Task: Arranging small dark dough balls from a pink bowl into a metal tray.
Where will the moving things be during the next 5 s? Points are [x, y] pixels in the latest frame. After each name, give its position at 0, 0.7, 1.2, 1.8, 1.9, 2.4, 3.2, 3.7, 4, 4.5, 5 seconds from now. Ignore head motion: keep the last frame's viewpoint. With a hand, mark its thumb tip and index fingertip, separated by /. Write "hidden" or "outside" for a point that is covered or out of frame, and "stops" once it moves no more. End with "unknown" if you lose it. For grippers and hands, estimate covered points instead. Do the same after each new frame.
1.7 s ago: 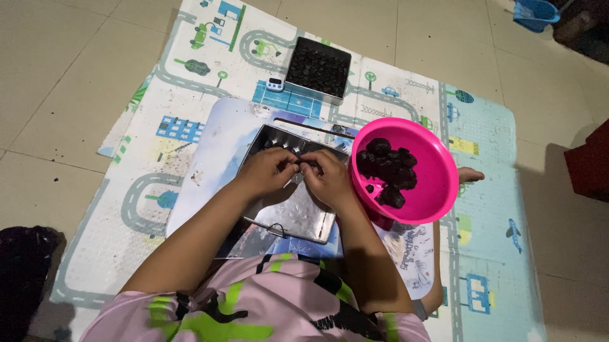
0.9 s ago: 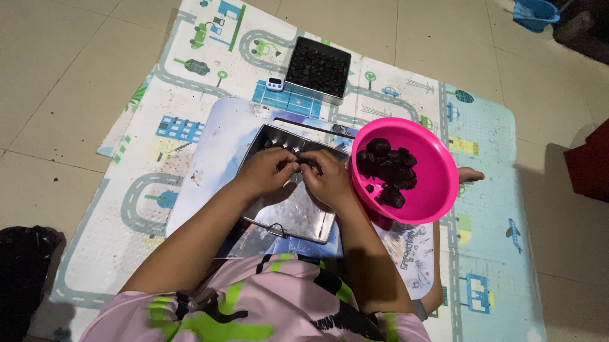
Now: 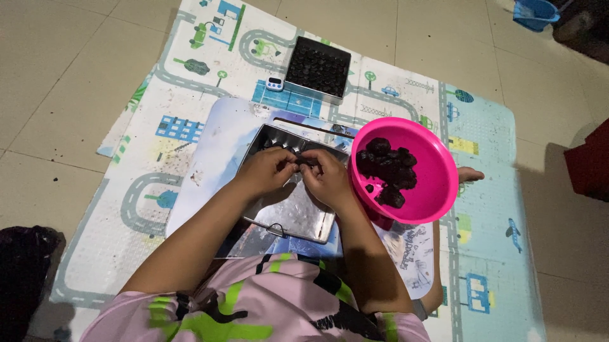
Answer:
square metal tray: [293, 184] [293, 184] [293, 184] [293, 184] [293, 184] [276, 189] [281, 192] stops
small dark dough ball: [297, 161] [297, 162] [287, 162] [267, 170] [264, 171] [247, 178] stops
small dark dough ball: hidden hidden [313, 158] [311, 158] [309, 159] [305, 161] [270, 182] stops
left hand: [292, 169]/[293, 166] [292, 169]/[292, 168] [293, 175]/[294, 156] [284, 194]/[285, 163] [279, 181]/[283, 159] [286, 133]/[276, 137] [272, 124]/[277, 124] [261, 129]/[267, 120] [258, 126]/[265, 115] stops
right hand: [305, 168]/[303, 157] [304, 168]/[303, 157] [308, 163]/[308, 154] [306, 163]/[308, 149] [304, 165]/[305, 151] [299, 165]/[298, 153] [275, 181]/[271, 178] [273, 187]/[270, 172] [311, 176]/[314, 162] [378, 192]/[390, 169] [381, 195]/[392, 169]

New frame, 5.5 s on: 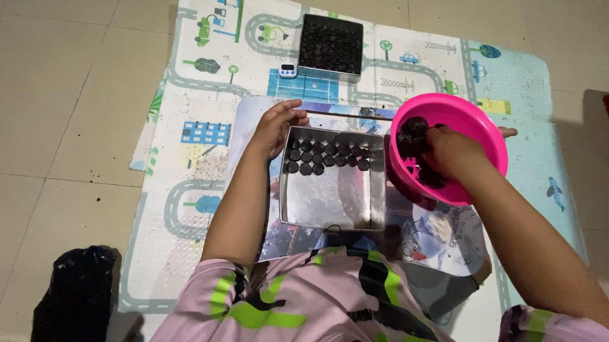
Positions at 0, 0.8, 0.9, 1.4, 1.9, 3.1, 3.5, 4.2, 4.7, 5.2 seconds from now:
right hand: [427, 156]/[431, 141] [424, 161]/[427, 146] [425, 163]/[425, 146] [423, 174]/[425, 164] [431, 158]/[443, 128] [449, 134]/[453, 132] [451, 141]/[457, 126] [454, 142]/[457, 131] [453, 145]/[458, 128] [450, 138]/[464, 140]

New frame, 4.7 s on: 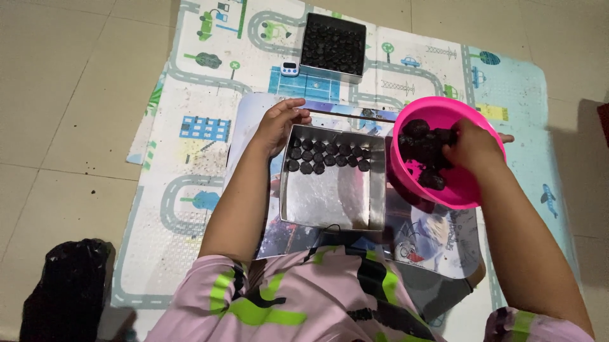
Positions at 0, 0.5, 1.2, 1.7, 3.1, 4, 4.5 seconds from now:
piece of dark dough: [450, 138] [448, 140] [447, 139] [447, 137] [458, 142] [316, 109] [314, 109]
right hand: [451, 152]/[456, 135] [447, 145]/[461, 147] [456, 147]/[459, 142] [451, 145]/[456, 138] [457, 144]/[456, 141] [313, 106]/[314, 96] [310, 112]/[310, 98]

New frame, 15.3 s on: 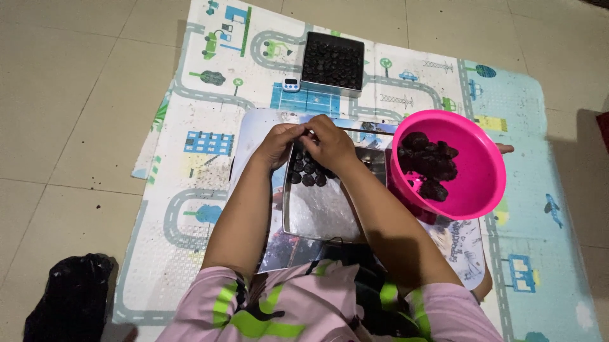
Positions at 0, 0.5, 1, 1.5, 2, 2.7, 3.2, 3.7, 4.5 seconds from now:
right hand: [304, 137]/[304, 128] [302, 139]/[304, 128] [302, 137]/[303, 128] [305, 137]/[303, 130] [302, 139]/[302, 115] [302, 139]/[301, 122] [303, 140]/[300, 121] [303, 139]/[303, 114] [302, 139]/[302, 116]

